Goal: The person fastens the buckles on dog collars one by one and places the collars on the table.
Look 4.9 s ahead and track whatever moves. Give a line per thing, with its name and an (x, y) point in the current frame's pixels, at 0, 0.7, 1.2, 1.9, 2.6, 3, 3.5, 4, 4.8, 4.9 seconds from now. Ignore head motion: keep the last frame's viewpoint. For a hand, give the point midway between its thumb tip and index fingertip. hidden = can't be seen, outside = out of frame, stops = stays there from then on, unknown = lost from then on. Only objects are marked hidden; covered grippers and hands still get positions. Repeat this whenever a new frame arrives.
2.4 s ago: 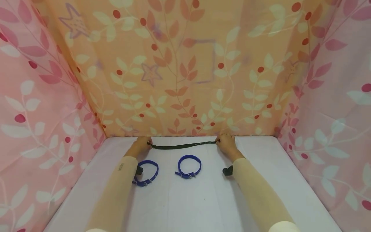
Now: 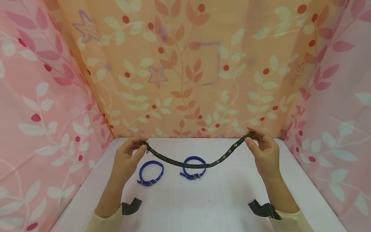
dark green dog collar: (197, 166) (204, 184) (204, 186) (203, 184) (202, 187) (202, 189) (188, 176) (189, 176) (192, 177) (192, 177)
left hand: (145, 143) (169, 157) (177, 163) (187, 168) (193, 176) (194, 177) (180, 165) (181, 165) (187, 170) (188, 171)
right hand: (247, 135) (234, 149) (216, 163) (205, 172) (200, 178) (199, 180) (204, 174) (202, 175) (200, 176) (199, 177)

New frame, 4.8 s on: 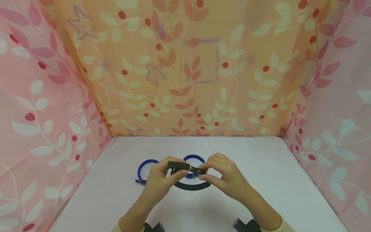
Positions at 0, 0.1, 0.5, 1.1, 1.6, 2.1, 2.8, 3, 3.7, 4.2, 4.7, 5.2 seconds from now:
dark green dog collar: (191, 177) (191, 177) (192, 178) (191, 176) (195, 178) (196, 181) (197, 181) (200, 183) (194, 179) (191, 178) (191, 179) (190, 181)
right hand: (199, 176) (198, 176) (197, 177) (197, 174) (196, 173) (195, 176) (195, 179) (197, 175) (204, 168) (208, 165) (206, 169) (209, 169)

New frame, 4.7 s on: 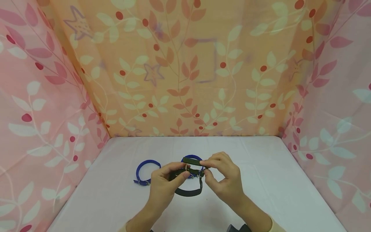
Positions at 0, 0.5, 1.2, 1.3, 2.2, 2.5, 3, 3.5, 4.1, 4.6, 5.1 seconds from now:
dark green dog collar: (188, 179) (188, 181) (189, 181) (188, 181) (189, 181) (191, 180) (192, 180) (194, 180) stops
right hand: (203, 169) (207, 169) (204, 170) (203, 170) (200, 170) (198, 173) (196, 174) (197, 173) (198, 172) (199, 171) (201, 168)

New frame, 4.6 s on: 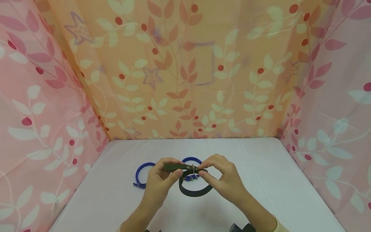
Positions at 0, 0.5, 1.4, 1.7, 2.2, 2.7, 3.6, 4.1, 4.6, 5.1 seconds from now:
dark green dog collar: (195, 180) (194, 179) (192, 179) (193, 181) (192, 182) (190, 181) (189, 184) (188, 185) (188, 187) (188, 190)
left hand: (181, 169) (189, 176) (189, 174) (193, 179) (192, 176) (188, 174) (191, 177) (190, 176) (190, 176) (192, 179)
right hand: (198, 173) (200, 170) (198, 171) (198, 172) (197, 173) (197, 172) (197, 174) (198, 174) (200, 178) (201, 182)

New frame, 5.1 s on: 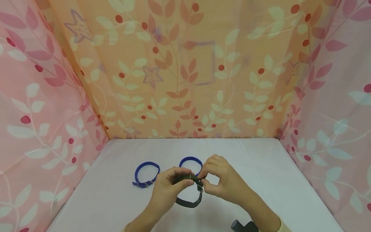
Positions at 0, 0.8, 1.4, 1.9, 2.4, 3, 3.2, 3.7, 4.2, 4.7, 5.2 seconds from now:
dark green dog collar: (188, 189) (189, 185) (187, 177) (187, 173) (191, 171) (191, 166) (192, 164) stops
left hand: (192, 179) (191, 178) (179, 169) (177, 168) (175, 168) (176, 165) stops
right hand: (201, 182) (197, 177) (196, 176) (200, 175) (205, 171) (207, 168) (207, 167) (209, 166) (210, 171) (211, 163) (210, 163)

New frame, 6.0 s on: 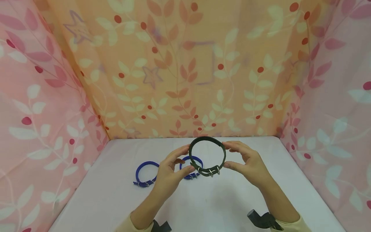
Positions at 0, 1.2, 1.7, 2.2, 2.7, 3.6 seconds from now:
dark green dog collar: (207, 156) (230, 156) (231, 158) (233, 162) (233, 165) (232, 167)
left hand: (192, 158) (218, 156) (221, 158) (223, 162) (224, 165) (223, 167)
right hand: (223, 156) (243, 157) (242, 160) (244, 163) (244, 166) (244, 168)

